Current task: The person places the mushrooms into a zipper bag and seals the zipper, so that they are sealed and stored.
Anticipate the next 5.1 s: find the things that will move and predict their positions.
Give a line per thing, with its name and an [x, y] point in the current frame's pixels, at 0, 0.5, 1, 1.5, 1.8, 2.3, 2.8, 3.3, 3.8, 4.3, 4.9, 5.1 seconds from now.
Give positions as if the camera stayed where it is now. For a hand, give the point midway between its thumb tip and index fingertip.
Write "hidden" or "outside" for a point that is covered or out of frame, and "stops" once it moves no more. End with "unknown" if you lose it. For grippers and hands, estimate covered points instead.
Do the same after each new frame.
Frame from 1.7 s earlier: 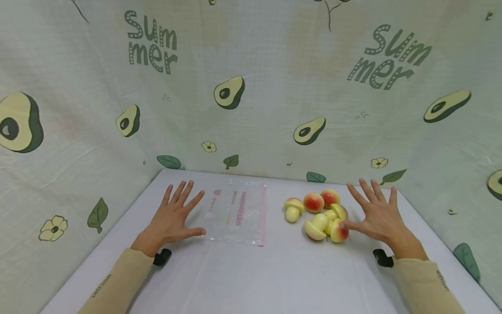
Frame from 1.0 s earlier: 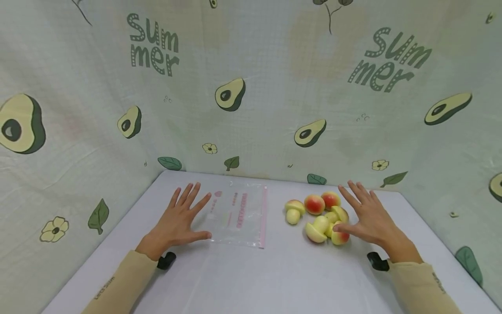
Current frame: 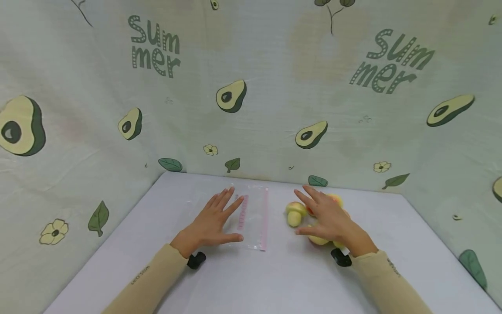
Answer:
clear zipper bag with pink seal: [227, 215] [227, 215] [227, 215] [226, 214] [224, 215] [218, 215] [215, 217] stops
right hand: [299, 214] [281, 216] [269, 215] [261, 215] [259, 216] [258, 219] [259, 218] [258, 221] [258, 227] [255, 227] stops

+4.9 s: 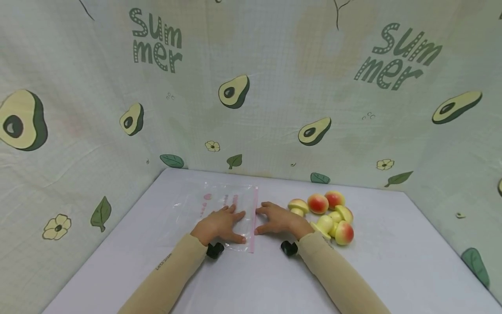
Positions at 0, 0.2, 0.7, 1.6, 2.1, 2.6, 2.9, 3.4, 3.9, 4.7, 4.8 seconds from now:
left hand: [245, 229] [244, 230] [242, 229] [243, 227] [241, 227] [245, 223] [249, 216] [248, 216] [246, 219] [248, 212] [248, 211]

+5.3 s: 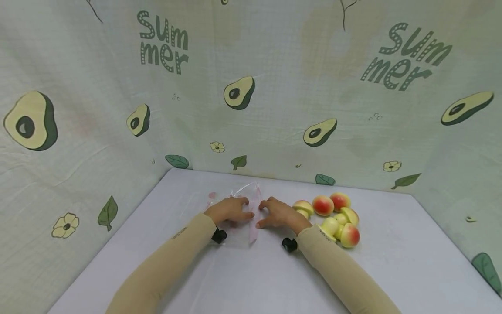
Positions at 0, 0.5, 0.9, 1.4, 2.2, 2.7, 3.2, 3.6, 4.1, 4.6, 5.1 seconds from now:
left hand: [251, 211] [254, 214] [254, 213] [253, 214] [253, 212] [255, 209] [255, 214] [254, 212] [252, 199] [254, 204] [254, 205]

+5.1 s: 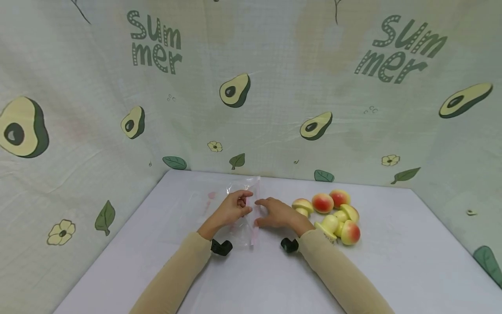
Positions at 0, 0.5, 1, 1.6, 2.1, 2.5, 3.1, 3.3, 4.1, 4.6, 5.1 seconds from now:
yellow toy mushroom with red cap: [302, 208] [302, 208] [302, 208] [302, 208] [302, 208] [302, 208] [300, 211] [299, 211] [295, 211] [292, 209] [288, 207]
right hand: [256, 216] [266, 200] [278, 197] [295, 201] [299, 203] [299, 205] [298, 209] [297, 209] [293, 212] [291, 210] [288, 207]

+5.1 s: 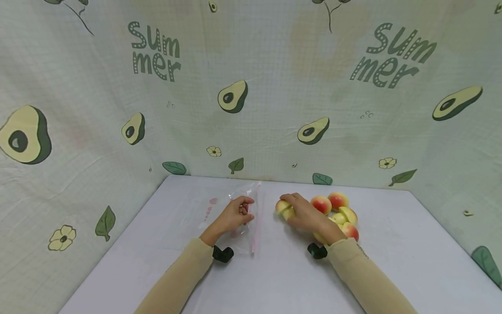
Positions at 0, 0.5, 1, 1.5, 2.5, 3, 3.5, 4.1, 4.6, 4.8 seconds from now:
yellow toy mushroom with red cap: [285, 209] [279, 211] [275, 212] [269, 212] [263, 207] [260, 205] [257, 208] stops
right hand: [286, 211] [281, 211] [277, 213] [273, 213] [266, 209] [265, 209] [260, 209] stops

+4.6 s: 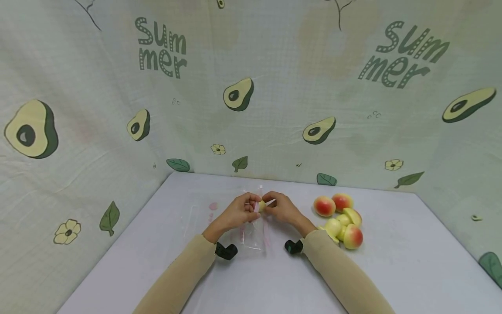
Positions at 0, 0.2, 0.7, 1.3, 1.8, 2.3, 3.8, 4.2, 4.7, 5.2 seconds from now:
yellow toy mushroom with red cap: [332, 229] [332, 229] [332, 229] [332, 229] [332, 229] [332, 229] [315, 233] [308, 230] stops
right hand: [264, 207] [264, 207] [264, 208] [275, 208] [298, 214] [308, 223] [313, 238] [307, 232] [311, 229] [310, 228]

